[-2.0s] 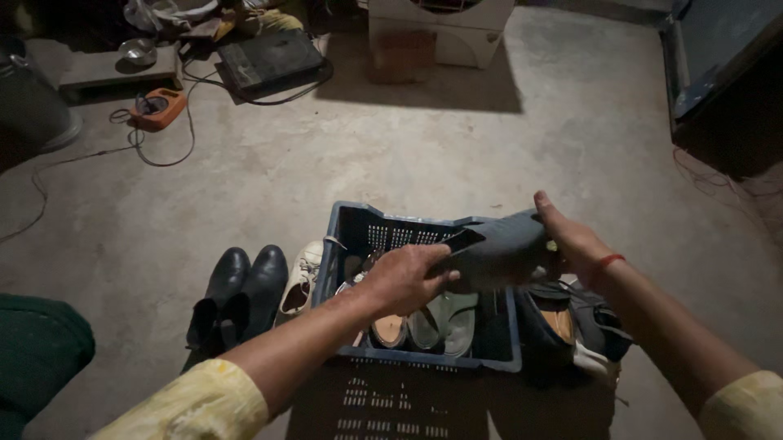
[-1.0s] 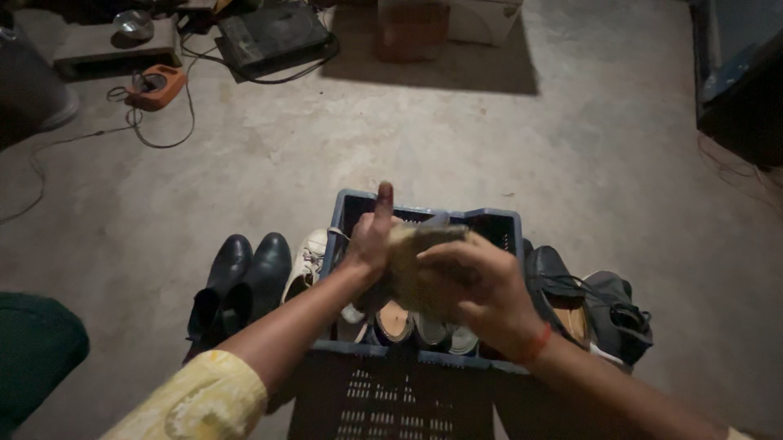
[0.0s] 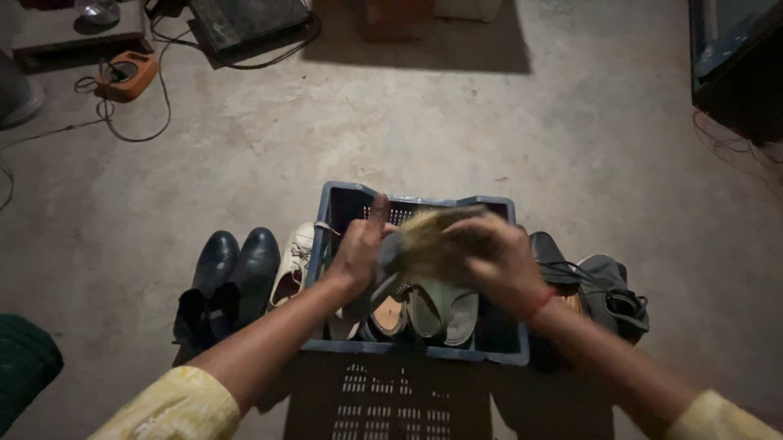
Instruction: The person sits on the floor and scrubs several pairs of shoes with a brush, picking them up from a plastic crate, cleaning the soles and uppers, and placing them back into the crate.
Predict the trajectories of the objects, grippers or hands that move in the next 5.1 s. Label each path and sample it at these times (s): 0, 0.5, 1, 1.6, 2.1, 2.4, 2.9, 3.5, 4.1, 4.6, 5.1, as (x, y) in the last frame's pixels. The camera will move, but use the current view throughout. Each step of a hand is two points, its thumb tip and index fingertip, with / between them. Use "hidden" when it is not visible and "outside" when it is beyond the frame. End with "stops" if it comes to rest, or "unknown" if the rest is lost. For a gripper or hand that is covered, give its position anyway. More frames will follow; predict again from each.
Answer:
grey slip-on shoe: (387, 266) (384, 261) (461, 288) (440, 270) (407, 255) (374, 239) (365, 225) (356, 217) (428, 250) (451, 235) (449, 218)
scrub brush with yellow bristles: (438, 241) (433, 245) (486, 283) (484, 279) (482, 275) (480, 272) (422, 217) (436, 241) (485, 331) (493, 298) (486, 243)
left hand: (375, 193)/(380, 254) (379, 196)/(377, 253) (443, 293)/(435, 293) (405, 302)/(377, 288) (427, 222)/(410, 246) (413, 260)/(404, 254) (390, 289)/(406, 266) (384, 264)/(389, 253) (437, 256)/(435, 241) (463, 263)/(456, 260) (477, 231)/(457, 242)
right hand: (454, 254)/(444, 236) (451, 260)/(442, 244) (503, 229)/(488, 272) (489, 248)/(484, 269) (461, 288)/(457, 271) (494, 266)/(489, 260) (454, 213)/(451, 200) (459, 239)/(458, 227) (486, 280)/(485, 283) (505, 239)/(492, 263) (526, 164)/(504, 194)

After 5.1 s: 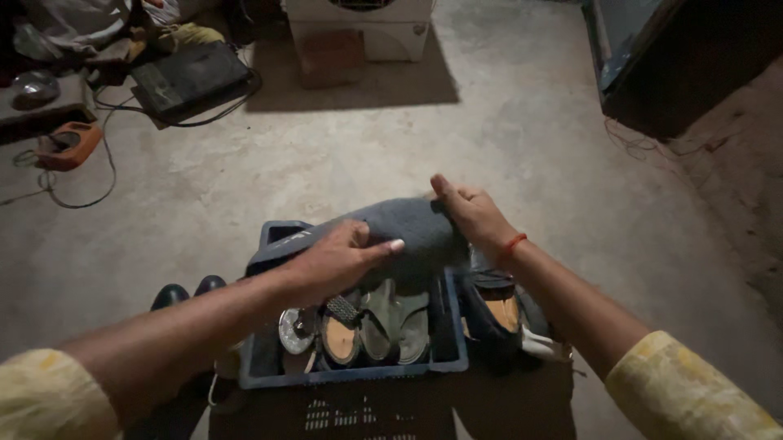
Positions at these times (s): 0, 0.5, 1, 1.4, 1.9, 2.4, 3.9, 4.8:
grey slip-on shoe: (373, 238) (352, 230) (322, 230) (324, 228) (328, 223) (348, 242) (320, 293) (313, 286)
scrub brush with yellow bristles: (408, 257) (377, 180) (349, 197) (359, 200) (427, 218) hidden (376, 261) (351, 282)
left hand: (395, 247)/(383, 260) (334, 189)/(351, 209) (290, 179)/(310, 188) (287, 187)/(315, 186) (325, 198)/(341, 216) (378, 266)/(378, 258) (324, 232)/(341, 252) (324, 230)/(342, 239)
right hand: (432, 181)/(425, 210) (400, 201)/(409, 180) (372, 216)/(371, 209) (394, 214)/(384, 207) (446, 203)/(442, 189) (405, 242)/(401, 262) (399, 272)/(387, 251) (370, 295)/(360, 272)

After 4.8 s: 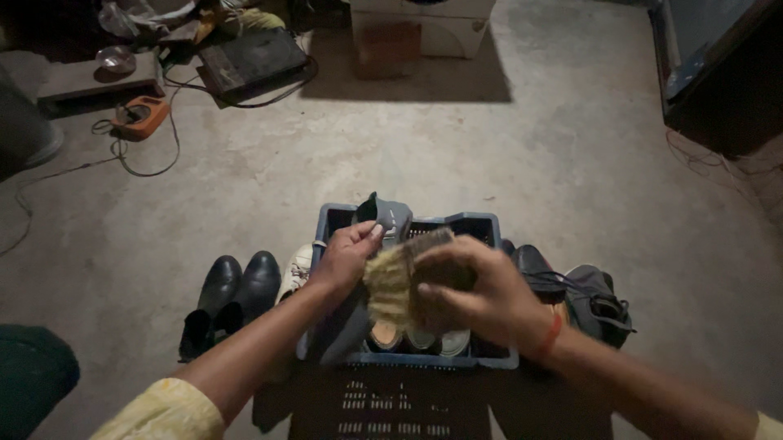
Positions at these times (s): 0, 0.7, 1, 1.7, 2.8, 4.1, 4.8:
grey slip-on shoe: (365, 279) (407, 253) (401, 270) (368, 280) (388, 273) (419, 304) (423, 269)
scrub brush with yellow bristles: (410, 279) (460, 220) (447, 228) (420, 262) (452, 263) (440, 345) hidden
left hand: (381, 226)/(396, 237) (406, 247)/(417, 257) (410, 240)/(418, 270) (347, 220)/(379, 271) (390, 218)/(376, 253) (444, 301)/(428, 300) (423, 249)/(432, 287)
right hand: (427, 293)/(419, 271) (446, 252)/(451, 243) (420, 290)/(436, 250) (425, 269)/(420, 252) (466, 261)/(459, 248) (463, 272)/(448, 294) (488, 250)/(466, 268)

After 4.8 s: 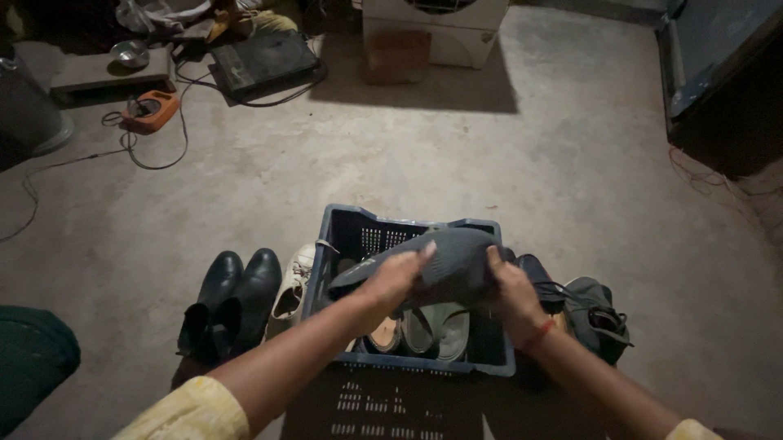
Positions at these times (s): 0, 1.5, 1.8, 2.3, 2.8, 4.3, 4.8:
grey slip-on shoe: (431, 263) (347, 252) (340, 253) (347, 242) (345, 244) (382, 228) (364, 245)
scrub brush with yellow bristles: hidden (475, 203) (462, 209) (472, 183) (466, 197) (436, 293) (461, 237)
left hand: (432, 243)/(439, 281) (374, 199)/(412, 212) (377, 194)/(424, 211) (409, 242)/(408, 241) (390, 269)/(401, 241) (414, 208)/(410, 241) (398, 238)/(389, 254)
right hand: (495, 246)/(472, 265) (465, 231)/(474, 203) (455, 232)/(463, 201) (455, 209)/(464, 170) (472, 213)/(470, 178) (445, 255)/(439, 262) (473, 231)/(469, 220)

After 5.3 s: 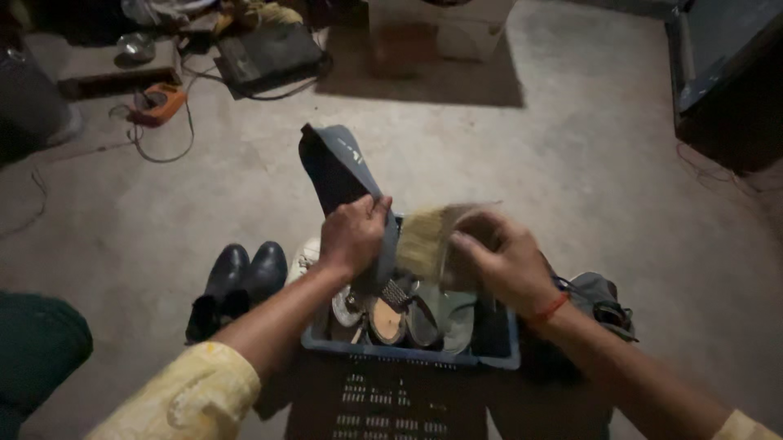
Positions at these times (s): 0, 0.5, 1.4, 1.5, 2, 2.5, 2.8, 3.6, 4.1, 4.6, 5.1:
grey slip-on shoe: (352, 202) (366, 232) (381, 237) (383, 236) (373, 228) (357, 240) (395, 247) (439, 245) (330, 278) (315, 284) (325, 296)
scrub brush with yellow bristles: (440, 244) (453, 262) (502, 185) (443, 227) (406, 319) (440, 285) (421, 341) (404, 294) (396, 270) (352, 220) (382, 248)
left hand: (385, 195)/(379, 214) (390, 203)/(385, 229) (390, 217)/(382, 250) (383, 204)/(383, 236) (364, 196)/(372, 219) (346, 196)/(358, 214) (382, 197)/(395, 213) (437, 260)/(434, 273) (330, 261)/(328, 255) (296, 266)/(294, 269) (303, 279)/(298, 283)
right hand: (452, 255)/(450, 243) (430, 289)/(440, 284) (504, 197)/(511, 165) (458, 244)/(454, 213) (410, 323)/(387, 293) (445, 301)/(437, 284) (423, 295)/(405, 315) (444, 248)/(444, 266) (405, 274)/(412, 269) (349, 233)/(372, 193) (387, 256)/(392, 235)

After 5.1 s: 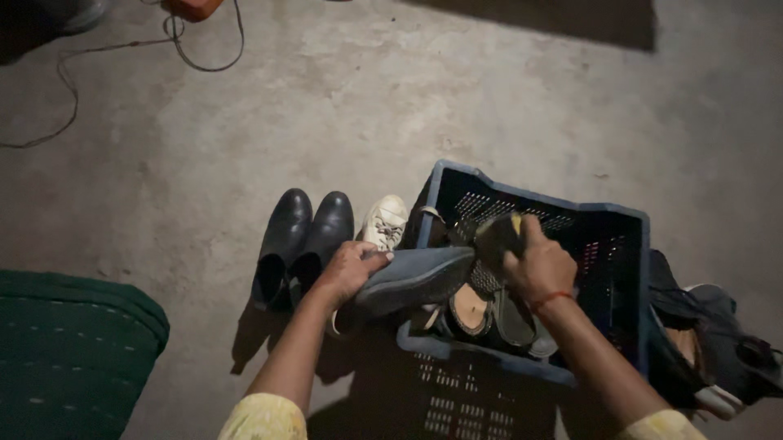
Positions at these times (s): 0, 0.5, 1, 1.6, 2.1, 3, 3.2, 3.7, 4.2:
grey slip-on shoe: (410, 279) (399, 289) (405, 286) (401, 288) (386, 290) (387, 292) (407, 286) (392, 287) (408, 299)
scrub brush with yellow bristles: (499, 242) (480, 254) (471, 263) (478, 279) (421, 300) (457, 267) (363, 289) (492, 306) (477, 313)
left hand: (388, 257)/(378, 257) (385, 260)/(379, 265) (380, 257)/(375, 262) (370, 263)/(370, 272) (364, 266)/(365, 270) (363, 265)/(363, 272) (360, 256)/(364, 269) (367, 259)/(365, 268) (420, 311)/(409, 285)
right hand: (505, 254)/(514, 226) (484, 260)/(493, 236) (474, 268)/(491, 244) (472, 271)/(494, 251) (429, 308)/(444, 281) (455, 283)/(471, 260) (379, 313)/(392, 277) (494, 308)/(510, 295) (480, 323)/(495, 311)

